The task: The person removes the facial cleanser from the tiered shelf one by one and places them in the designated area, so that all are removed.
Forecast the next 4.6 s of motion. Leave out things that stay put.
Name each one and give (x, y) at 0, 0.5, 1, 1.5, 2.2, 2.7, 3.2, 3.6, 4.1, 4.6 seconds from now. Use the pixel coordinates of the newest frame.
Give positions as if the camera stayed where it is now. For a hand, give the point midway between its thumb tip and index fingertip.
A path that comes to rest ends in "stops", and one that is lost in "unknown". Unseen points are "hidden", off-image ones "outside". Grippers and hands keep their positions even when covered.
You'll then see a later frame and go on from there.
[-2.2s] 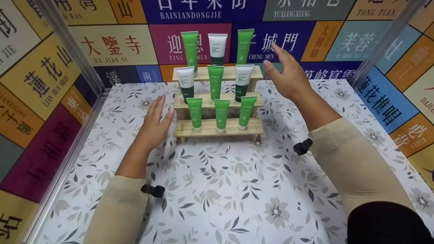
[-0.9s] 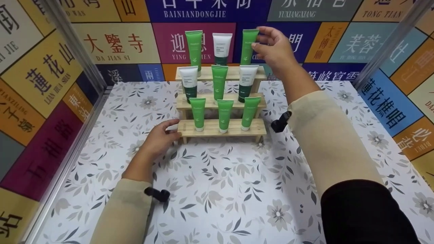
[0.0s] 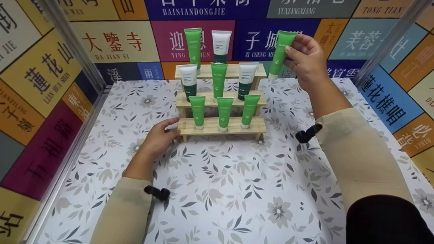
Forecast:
green cleanser tube: (280, 55) (288, 81) (282, 100) (278, 106) stops
right hand: (292, 41) (298, 69) (290, 85) (286, 93) (284, 96) (289, 89) (288, 75) (280, 62) (265, 44) (250, 34)

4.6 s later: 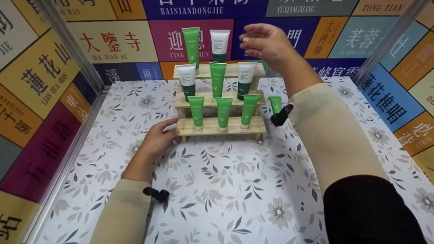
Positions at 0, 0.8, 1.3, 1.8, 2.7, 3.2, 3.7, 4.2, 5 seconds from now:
white and dark green cleanser tube: (220, 46) (220, 47) (232, 50) (255, 47) (283, 58) (292, 79) (292, 96) (291, 104) (291, 108)
right hand: (249, 33) (230, 38) (242, 37) (267, 36) (298, 42) (305, 63) (303, 81) (300, 89) (298, 93)

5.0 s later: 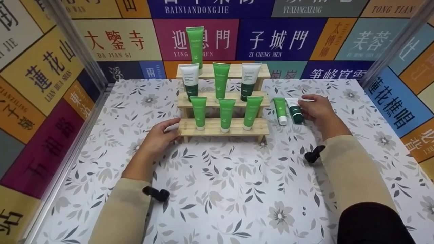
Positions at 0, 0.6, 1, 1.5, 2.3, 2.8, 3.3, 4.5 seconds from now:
green cleanser tube: (196, 46) (196, 46) (196, 46) (196, 46) (196, 46) (196, 46) (196, 46) (217, 39)
right hand: (303, 96) (306, 81) (296, 72) (285, 59) (268, 31) (236, 23) (213, 25) (228, 19)

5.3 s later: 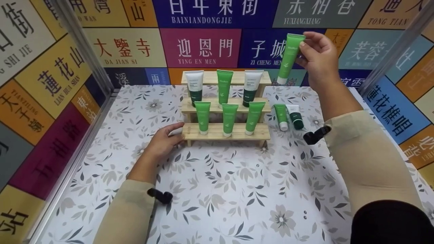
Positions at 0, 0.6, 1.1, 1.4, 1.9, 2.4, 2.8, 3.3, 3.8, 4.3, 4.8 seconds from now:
green cleanser tube: (289, 59) (307, 90) (314, 107) (313, 113) (309, 112) (306, 114) (307, 115) (309, 118) stops
right hand: (306, 37) (321, 71) (328, 88) (325, 94) (319, 94) (314, 98) (317, 99) (319, 94) (306, 84) (288, 80) (275, 79)

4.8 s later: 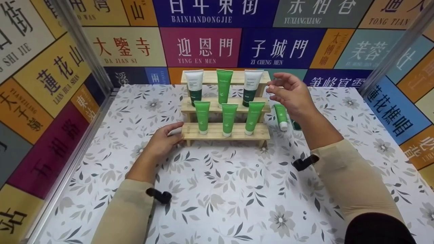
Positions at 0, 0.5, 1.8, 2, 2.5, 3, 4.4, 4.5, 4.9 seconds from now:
white and dark green cleanser tube: (252, 87) (252, 87) (274, 89) (284, 91) (306, 101) (326, 107) (322, 114) stops
right hand: (275, 78) (267, 73) (287, 74) (297, 75) (320, 85) (339, 89) (332, 100) stops

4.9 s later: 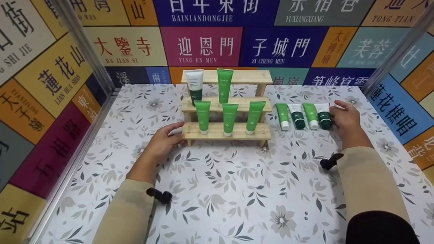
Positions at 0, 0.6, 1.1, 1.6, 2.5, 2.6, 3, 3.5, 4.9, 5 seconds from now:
green cleanser tube: (224, 86) (224, 86) (224, 86) (224, 86) (224, 86) (224, 86) (224, 86) (225, 86) (275, 88) (280, 88)
right hand: (335, 100) (328, 89) (305, 87) (287, 83) (250, 74) (247, 74) (236, 72) (232, 73) (288, 70) (293, 71)

